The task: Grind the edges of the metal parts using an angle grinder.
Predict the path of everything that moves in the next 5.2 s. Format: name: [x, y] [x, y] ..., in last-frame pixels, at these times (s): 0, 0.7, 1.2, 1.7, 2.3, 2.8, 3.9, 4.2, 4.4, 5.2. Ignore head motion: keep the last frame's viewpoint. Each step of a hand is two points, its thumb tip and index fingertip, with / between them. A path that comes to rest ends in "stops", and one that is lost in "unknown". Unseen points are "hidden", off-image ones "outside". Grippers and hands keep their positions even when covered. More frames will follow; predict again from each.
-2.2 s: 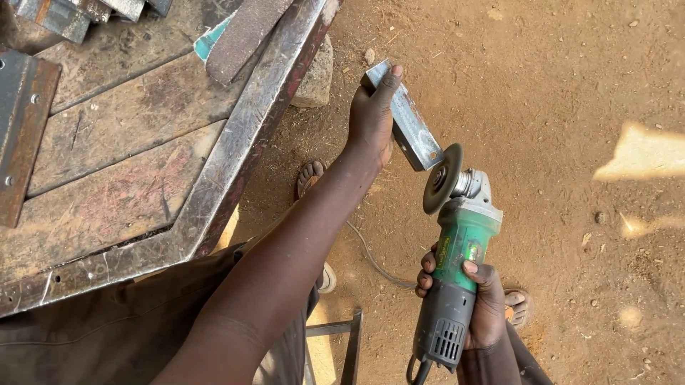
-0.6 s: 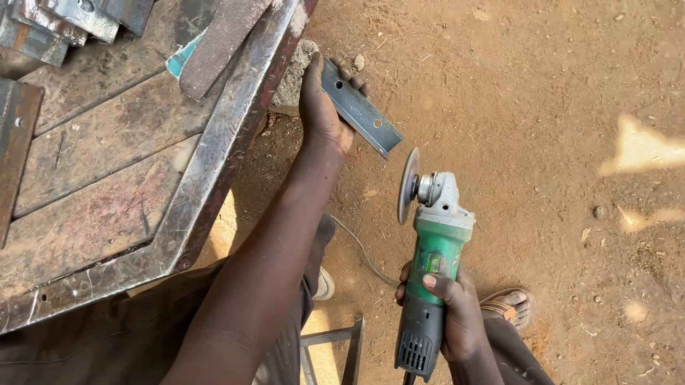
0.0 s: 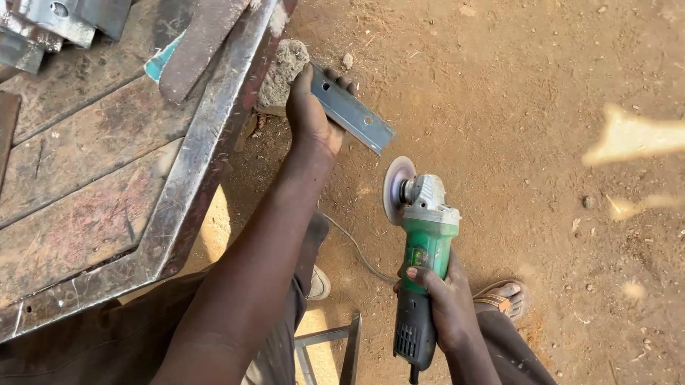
green angle grinder: [425, 260] [425, 259] [416, 261] [440, 258] [442, 254] [431, 263] [484, 255] [468, 256] stops
steel angle bracket with holes: [350, 110] [362, 131] [355, 126] [350, 130] [357, 123] [361, 126] [407, 137] [424, 152] [423, 151] [422, 157]
left hand: [310, 69]/[325, 70] [338, 90]/[346, 91] [325, 90]/[332, 87] [319, 98]/[327, 94] [316, 69]/[326, 85] [324, 67]/[324, 79] [397, 97]/[383, 139] [411, 121]/[403, 156] [409, 122]/[401, 158] [414, 129]/[405, 161]
right hand: [412, 272]/[419, 250] [412, 276]/[417, 251] [407, 276]/[414, 251] [420, 268]/[439, 256] [427, 267]/[441, 252] [432, 278]/[407, 262] [483, 260]/[464, 245] [468, 260]/[449, 249] [464, 261]/[444, 252] [462, 263]/[460, 247]

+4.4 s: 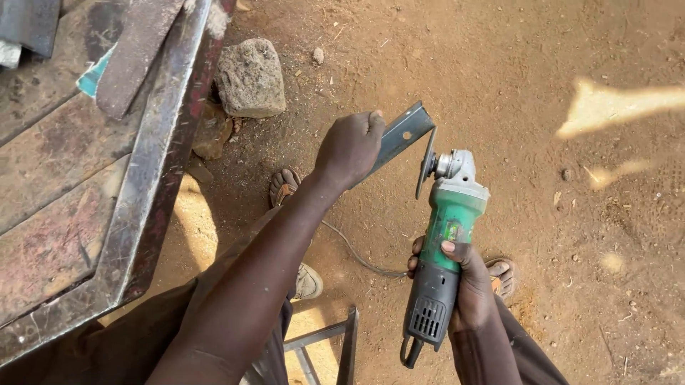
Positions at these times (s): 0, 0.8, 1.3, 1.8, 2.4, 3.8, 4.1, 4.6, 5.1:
green angle grinder: [446, 241] [449, 240] [457, 238] [459, 238] [467, 236] [490, 233] [494, 235] [469, 240] [455, 239]
steel angle bracket with holes: [394, 140] [394, 146] [395, 150] [396, 147] [399, 142] [389, 149] [379, 139] [397, 150] [394, 154]
left hand: [377, 111]/[373, 149] [382, 119]/[377, 152] [381, 117]/[380, 150] [378, 116]/[378, 148] [383, 109]/[378, 121] [384, 117]/[410, 143] [372, 112]/[397, 140] [393, 119]/[399, 145] [392, 121]/[401, 150]
right hand: [444, 247]/[425, 239] [442, 248]/[440, 232] [449, 249]/[446, 232] [441, 245]/[459, 228] [446, 240]/[469, 233] [476, 234]/[490, 230] [480, 237]/[491, 229] [478, 248]/[440, 224] [464, 248]/[437, 228]

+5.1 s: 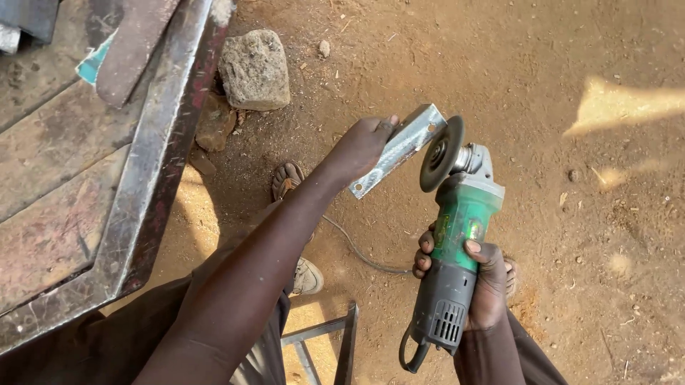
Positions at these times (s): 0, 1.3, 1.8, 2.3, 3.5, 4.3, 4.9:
green angle grinder: [458, 237] [458, 237] [441, 240] [463, 233] [505, 230] [469, 236] [471, 235]
steel angle bracket with holes: [398, 150] [392, 156] [388, 139] [393, 145] [390, 170] [384, 179] [385, 178]
left hand: [397, 116]/[405, 146] [394, 121]/[386, 149] [384, 104]/[388, 134] [395, 112]/[399, 128] [387, 156]/[394, 147] [385, 168]/[391, 166] [393, 170]/[401, 167]
right hand: [466, 247]/[439, 226] [453, 247]/[442, 234] [435, 250]/[435, 230] [448, 242]/[467, 224] [482, 231]/[507, 226] [447, 246]/[487, 224] [456, 243]/[482, 230]

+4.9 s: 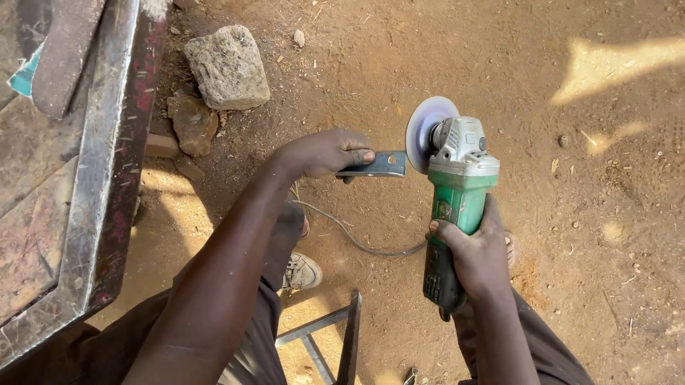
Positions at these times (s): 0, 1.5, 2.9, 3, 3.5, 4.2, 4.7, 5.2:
green angle grinder: [456, 212] [453, 215] [465, 187] [460, 191] [449, 197] [467, 210] [446, 224] [445, 223]
steel angle bracket with holes: [366, 164] [369, 147] outside hidden hidden hidden hidden hidden
steel angle bracket with holes: hidden hidden hidden hidden outside [382, 134] [374, 163] [377, 169]
left hand: [372, 154]/[382, 150] [364, 135]/[370, 135] outside outside outside [365, 98]/[374, 120] [361, 130]/[375, 156] [368, 136]/[378, 167]
right hand: [441, 222]/[467, 206] [429, 226]/[466, 210] [463, 185]/[448, 190] [457, 186]/[445, 186] [446, 193]/[435, 187] [456, 204]/[449, 203] [424, 220]/[449, 212] [418, 219]/[446, 215]

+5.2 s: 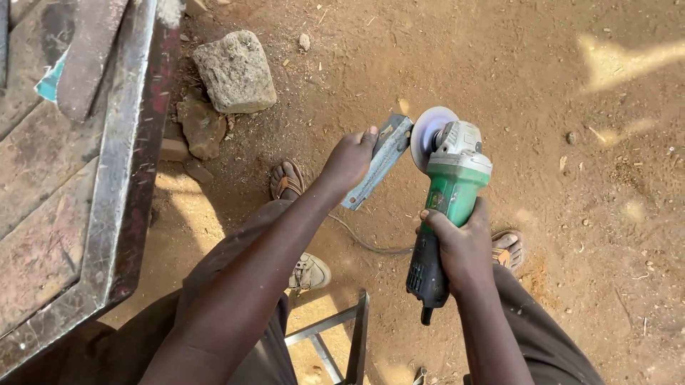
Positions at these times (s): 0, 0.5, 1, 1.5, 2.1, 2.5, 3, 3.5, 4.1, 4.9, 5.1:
green angle grinder: [445, 212] [442, 206] [440, 209] [456, 212] [446, 208] [448, 208] [448, 214] [413, 217] [418, 214] stops
steel angle bracket with holes: [378, 161] [376, 162] [374, 158] [376, 142] [379, 157] [381, 148] [349, 124] [329, 107] [328, 112] [335, 118] [335, 120]
left hand: [368, 130]/[379, 160] [372, 127]/[380, 160] [367, 125]/[376, 155] [367, 124]/[372, 143] [371, 149]/[378, 156] [368, 143]/[377, 148] [351, 99]/[356, 99] [297, 74]/[318, 77] [295, 78]/[314, 82] [322, 86]/[325, 87] [322, 88]/[326, 92]
right hand: [418, 209]/[446, 205] [424, 210]/[454, 204] [417, 211]/[445, 205] [435, 210]/[461, 206] [423, 221]/[463, 202] [423, 216]/[461, 202] [424, 208]/[446, 209] [394, 228]/[423, 215] [399, 227]/[426, 215] [404, 224]/[434, 215] [399, 227]/[432, 211]

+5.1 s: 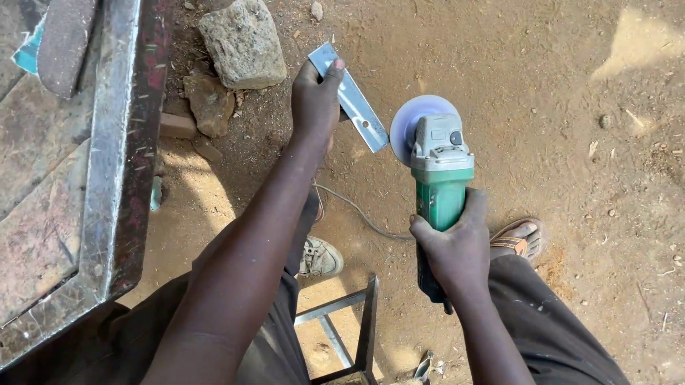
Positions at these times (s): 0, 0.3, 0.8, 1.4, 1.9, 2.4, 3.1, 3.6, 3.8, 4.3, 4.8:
green angle grinder: [439, 205] [431, 207] [447, 204] [424, 204] [434, 210] [408, 228] [412, 221] [412, 223] [412, 222] [405, 226] [419, 222]
steel angle bracket with holes: [350, 98] [349, 101] [348, 98] [335, 89] [320, 67] [335, 81] [338, 85] [338, 86] [338, 86] [326, 76] [317, 84]
left hand: [338, 62]/[341, 67] [339, 67]/[342, 71] [335, 63]/[335, 59] [322, 54]/[324, 52] [301, 35]/[310, 37] [330, 43]/[324, 44] [341, 49]/[335, 49] [340, 49]/[332, 50] [338, 49]/[331, 50] [312, 35]/[315, 42] [287, 33]/[300, 43]
right hand: [416, 217]/[452, 201] [409, 224]/[444, 202] [425, 215]/[458, 204] [406, 224]/[441, 200] [432, 212]/[416, 211] [421, 224]/[390, 224] [421, 221]/[394, 221] [410, 223]/[395, 226] [408, 224]/[396, 225] [400, 227]/[394, 225] [425, 224]/[399, 221]

